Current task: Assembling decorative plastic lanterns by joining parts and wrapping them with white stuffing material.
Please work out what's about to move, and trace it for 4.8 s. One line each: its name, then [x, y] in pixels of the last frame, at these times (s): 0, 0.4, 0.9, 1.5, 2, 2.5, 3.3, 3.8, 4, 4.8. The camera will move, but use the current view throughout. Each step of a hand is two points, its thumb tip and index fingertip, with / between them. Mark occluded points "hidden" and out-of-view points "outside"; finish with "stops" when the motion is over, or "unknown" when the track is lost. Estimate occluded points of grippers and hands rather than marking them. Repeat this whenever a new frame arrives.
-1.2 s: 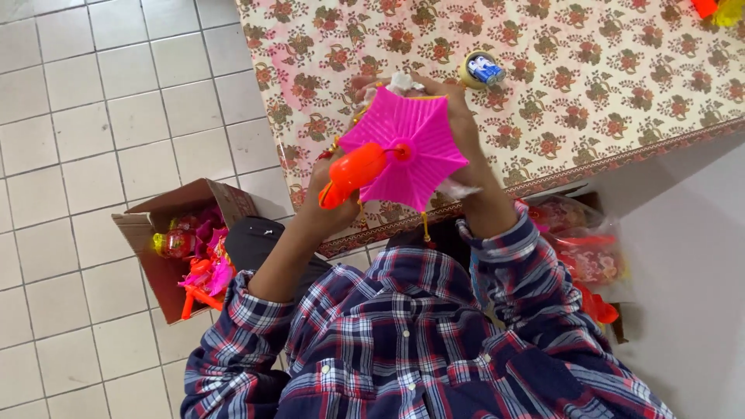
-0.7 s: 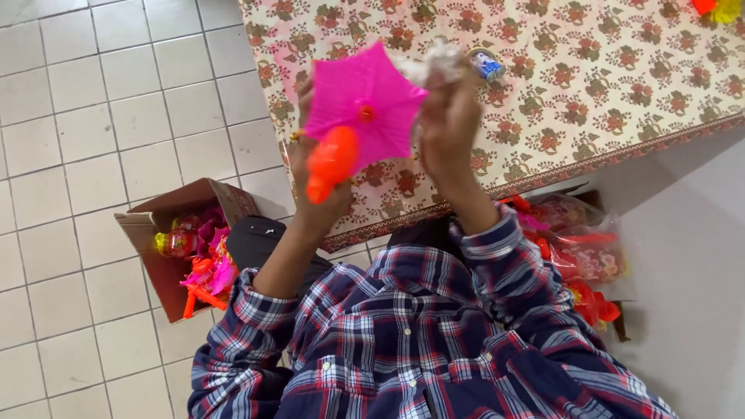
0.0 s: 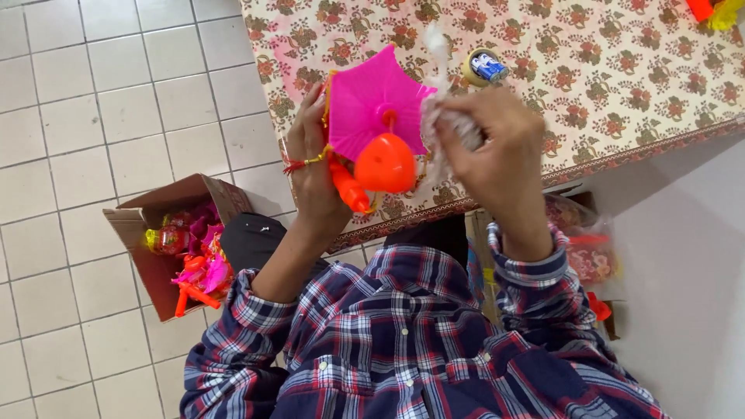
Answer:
red plastic lantern with pink roof and orange handle: [372, 122] [392, 132] [414, 157] [409, 149] [406, 137] [385, 111] [378, 105] [374, 104] [370, 114] [347, 106]
crumpled white cloth: [442, 116] [451, 88] [431, 85] [443, 87] [425, 102] [447, 88] [443, 120] [432, 130] [405, 155] [436, 91]
left hand: [364, 150]/[329, 103] [386, 161]/[360, 111] [408, 180]/[394, 126] [401, 173]/[389, 120] [403, 167]/[385, 112] [386, 150]/[354, 94] [380, 145]/[341, 95] [377, 146]/[335, 101] [372, 146]/[340, 113] [335, 142]/[306, 97]
right hand: [434, 120]/[445, 114] [447, 102]/[452, 85] [442, 91]/[450, 84] [437, 103]/[444, 91] [427, 118]/[434, 101] [446, 106]/[475, 75] [432, 129]/[442, 117] [423, 141]/[434, 125] [389, 150]/[410, 132] [433, 98]/[441, 70]

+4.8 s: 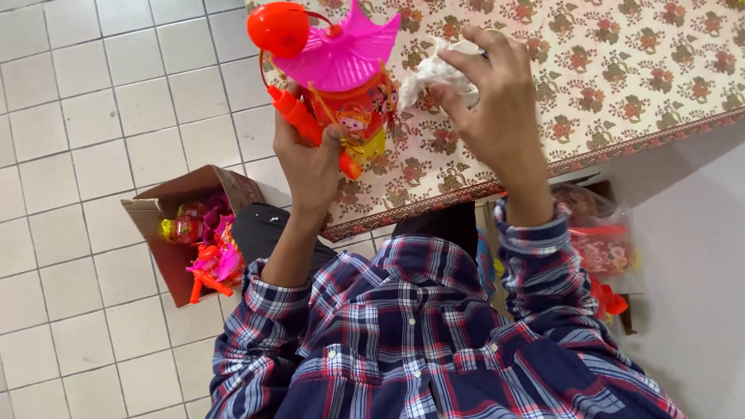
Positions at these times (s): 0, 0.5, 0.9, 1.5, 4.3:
red plastic lantern with pink roof and orange handle: [347, 93] [323, 115] [230, 165] [261, 132] hidden
crumpled white cloth: [436, 74] [444, 111] stops
plastic lantern with yellow tassel and orange handle: outside outside hidden hidden [713, 51]
left hand: [335, 129]/[306, 84] [261, 127]/[291, 105] [169, 185]/[193, 152] [247, 145]/[239, 135] [633, 29]/outside
right hand: [436, 83]/[445, 54] [358, 135]/[371, 94] [277, 191]/[275, 133] [272, 141]/[279, 109] [718, 36]/outside

